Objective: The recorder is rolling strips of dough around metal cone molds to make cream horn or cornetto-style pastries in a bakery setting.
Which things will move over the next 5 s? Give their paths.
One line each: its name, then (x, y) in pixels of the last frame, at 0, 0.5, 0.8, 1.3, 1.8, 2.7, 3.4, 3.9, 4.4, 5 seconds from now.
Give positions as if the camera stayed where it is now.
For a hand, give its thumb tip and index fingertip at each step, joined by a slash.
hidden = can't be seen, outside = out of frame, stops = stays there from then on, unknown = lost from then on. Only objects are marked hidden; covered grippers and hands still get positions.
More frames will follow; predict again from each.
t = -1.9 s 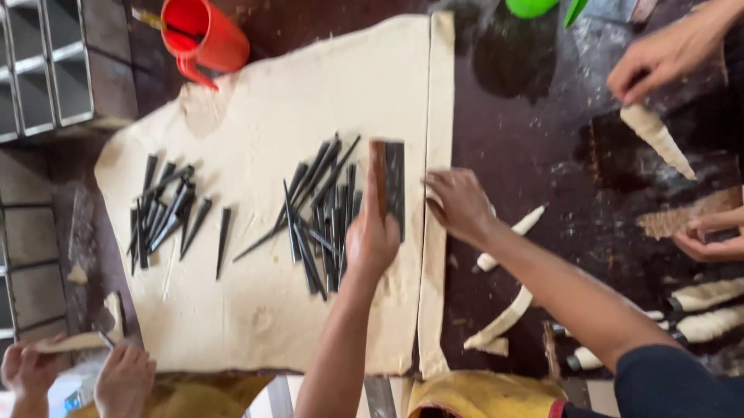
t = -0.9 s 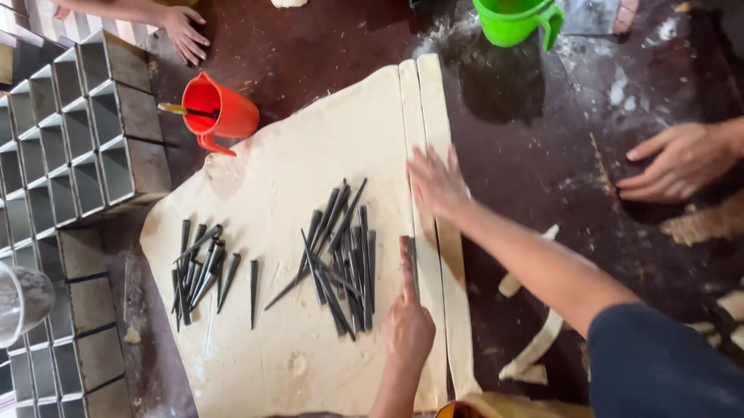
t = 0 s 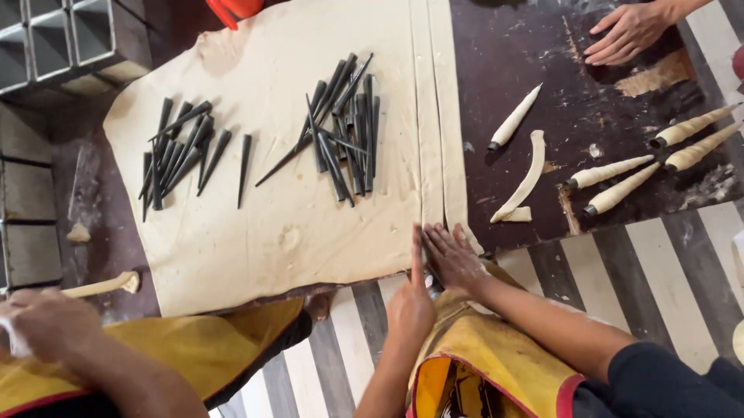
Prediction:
dough scraper with wooden handle: (418, 255) (414, 306) (318, 281) (280, 252) stops
metal cone mold: hidden hidden hidden hidden (325, 145) (479, 205) (457, 209) (462, 205) (465, 202) (457, 205)
short dough strip: (527, 183) (527, 183) (527, 183) (527, 183) (497, 185) (499, 200) (496, 211) (487, 200) (485, 200) (483, 191)
left hand: (421, 294)/(404, 247) (406, 346)/(390, 301) (315, 296)/(290, 284) (331, 180)/(330, 165) (336, 141)/(340, 135) (452, 222)/(454, 209) (442, 223)/(443, 203) (447, 231)/(457, 214) (449, 217)/(450, 197) (435, 210)/(450, 217)
right hand: (431, 278)/(423, 243) (439, 266)/(439, 262) (449, 277)/(448, 273) (503, 191)/(504, 188) (504, 155)/(512, 155) (505, 190)/(497, 185) (496, 189)/(490, 181) (492, 191)/(482, 182) (490, 183)/(476, 179) (490, 180)/(477, 178)

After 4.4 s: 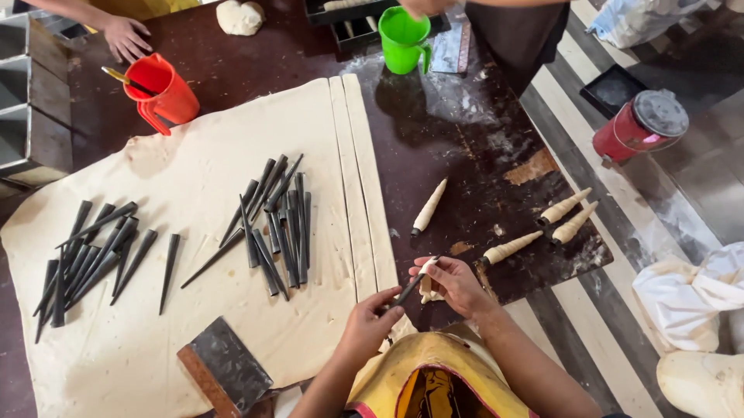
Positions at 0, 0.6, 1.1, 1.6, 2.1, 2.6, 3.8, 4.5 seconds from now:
metal cone mold: (410, 287) (403, 289) (406, 278) (409, 275) (413, 278) (418, 276) (421, 275) (423, 268)
short dough strip: (428, 282) (424, 273) (426, 276) (424, 273) (428, 272) (431, 272) (430, 271) (432, 264)
left hand: (398, 304)/(396, 284) (383, 297)/(397, 301) (375, 291)/(379, 283) (380, 290)/(379, 282) (384, 292)/(385, 288) (384, 287)/(389, 290) (394, 288)/(401, 287) (400, 286)/(403, 279)
right hand: (429, 266)/(416, 262) (429, 262)/(418, 261) (430, 265)/(419, 259) (427, 270)/(418, 261) (427, 272)/(417, 264) (426, 275)/(417, 266) (423, 284)/(416, 278) (430, 300)/(415, 288)

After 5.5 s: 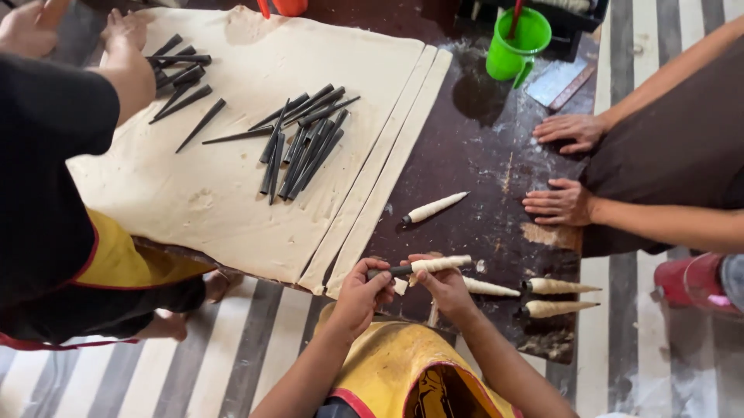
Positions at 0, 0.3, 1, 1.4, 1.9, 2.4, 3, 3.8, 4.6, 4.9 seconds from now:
metal cone mold: (421, 267) (434, 260) (427, 253) (405, 229) (364, 190) (364, 197) (369, 179) (367, 218) (378, 217) (376, 214)
short dough strip: (435, 265) (447, 256) (441, 247) (410, 227) (367, 189) (368, 195) (371, 176) hidden hidden hidden
long dough strip: (393, 168) (393, 168) (393, 168) (393, 168) (393, 168) (415, 105) (387, 188) stops
left hand: (385, 270)/(385, 268) (394, 267)/(396, 272) (402, 267)/(400, 262) (380, 246)/(384, 225) (340, 202)/(343, 182) (347, 210)/(347, 198) (360, 206)/(359, 206) (349, 241)/(352, 238) (359, 237)/(360, 234) (362, 238)/(363, 236)
right hand: (416, 271)/(410, 258) (427, 268)/(420, 254) (423, 263)/(417, 248) (389, 248)/(389, 229) (462, 105)/(472, 100) (473, 71)/(488, 60) (376, 231)/(373, 221) (358, 250)/(355, 237) (361, 255)/(356, 245) (369, 254)/(362, 249)

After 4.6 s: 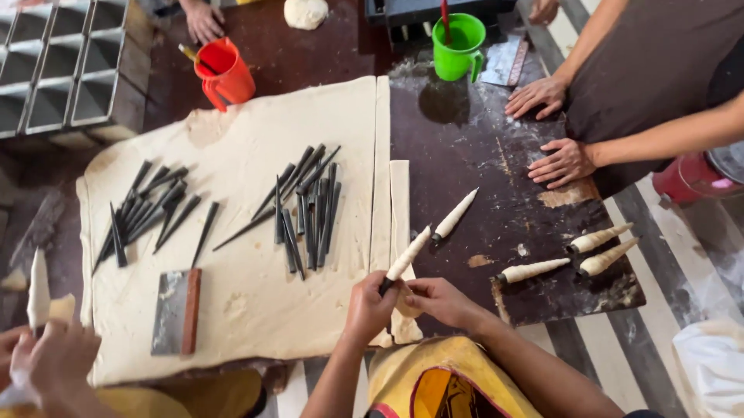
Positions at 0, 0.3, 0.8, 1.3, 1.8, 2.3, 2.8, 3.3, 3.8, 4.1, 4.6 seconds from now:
metal cone mold: (406, 258) (402, 255) (405, 250) (433, 260) (436, 264) (431, 265) (435, 263) (425, 259) (430, 259) (439, 264) (442, 256)
left hand: (396, 286)/(396, 282) (400, 284)/(400, 282) (407, 276)/(405, 276) (422, 282)/(419, 278) (415, 291)/(413, 276) (407, 286)/(396, 279) (401, 281)/(404, 285) (403, 284)/(395, 277) (402, 286)/(398, 288) (399, 285)/(400, 291) (407, 286)/(401, 281)
right hand: (405, 301)/(395, 292) (412, 296)/(402, 294) (423, 296)/(410, 295) (425, 297)/(411, 283) (424, 276)/(414, 280) (420, 276)/(412, 270) (427, 275)/(420, 262) (425, 281)/(415, 277) (424, 282)/(414, 278) (423, 284)/(411, 276) (423, 279)/(414, 270)

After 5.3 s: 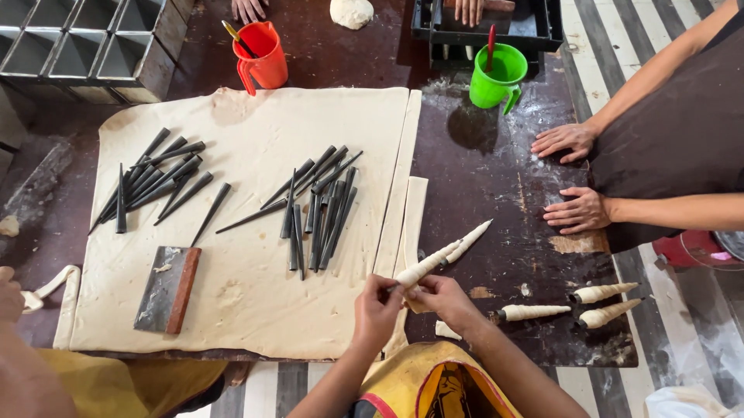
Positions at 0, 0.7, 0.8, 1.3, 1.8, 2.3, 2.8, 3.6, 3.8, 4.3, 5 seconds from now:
metal cone mold: (425, 266) (431, 255) (435, 258) (433, 258) (415, 266) (419, 241) (451, 220) (467, 219) stops
metal cone mold: hidden hidden hidden hidden hidden hidden hidden (355, 164) (362, 165) (350, 225) (415, 155)
long dough strip: (412, 235) (412, 235) (412, 235) (412, 235) (412, 235) (412, 235) (412, 235) (420, 221) (433, 201) (432, 210) (476, 153)
left hand: (399, 287)/(392, 286) (401, 282)/(396, 286) (401, 283)/(397, 281) (402, 284)/(394, 283) (396, 274)/(388, 263) (421, 261)/(407, 249) (442, 236)/(437, 227) (360, 182)/(358, 178) (360, 175)/(357, 166) (365, 255)/(364, 247) (426, 174)/(429, 173)
right hand: (411, 291)/(406, 284) (414, 282)/(403, 274) (413, 284)/(402, 274) (410, 285)/(402, 273) (389, 287)/(389, 287) (411, 269)/(401, 264) (447, 288)/(448, 276) (423, 228)/(417, 232) (460, 191)/(432, 191) (449, 170)/(437, 165) (503, 127)/(487, 119)

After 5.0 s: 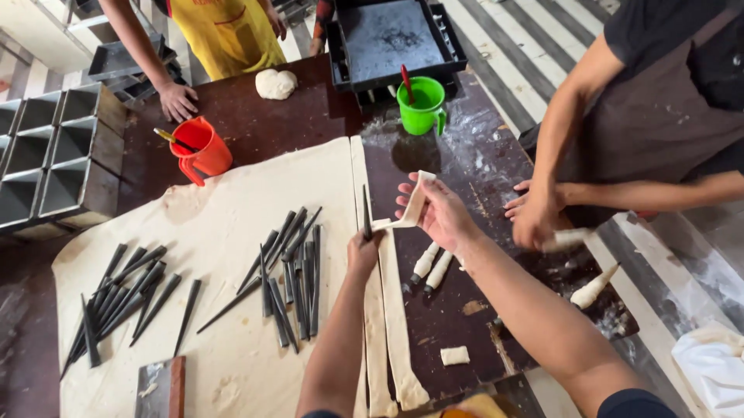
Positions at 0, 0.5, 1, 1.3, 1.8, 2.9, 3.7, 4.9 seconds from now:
metal cone mold: (366, 216) (394, 357) (379, 346) (393, 348) (392, 357) (386, 371) (382, 350) (389, 328)
long dough strip: (407, 215) (416, 332) (405, 358) (403, 366) (406, 371) (412, 373) (407, 373) (397, 356)
left hand: (382, 230)/(384, 228) (410, 377)/(404, 389) (371, 369)/(370, 359) (377, 369)/(375, 356) (380, 375)/(379, 368) (374, 378)/(390, 379) (372, 367)/(376, 356) unknown
right hand: (427, 179)/(411, 175) (428, 295)/(415, 294) (421, 314)/(409, 315) (416, 330)/(411, 322) (413, 332)/(404, 332) (403, 334)/(392, 332) (398, 338)/(387, 334) (392, 324)/(384, 319)

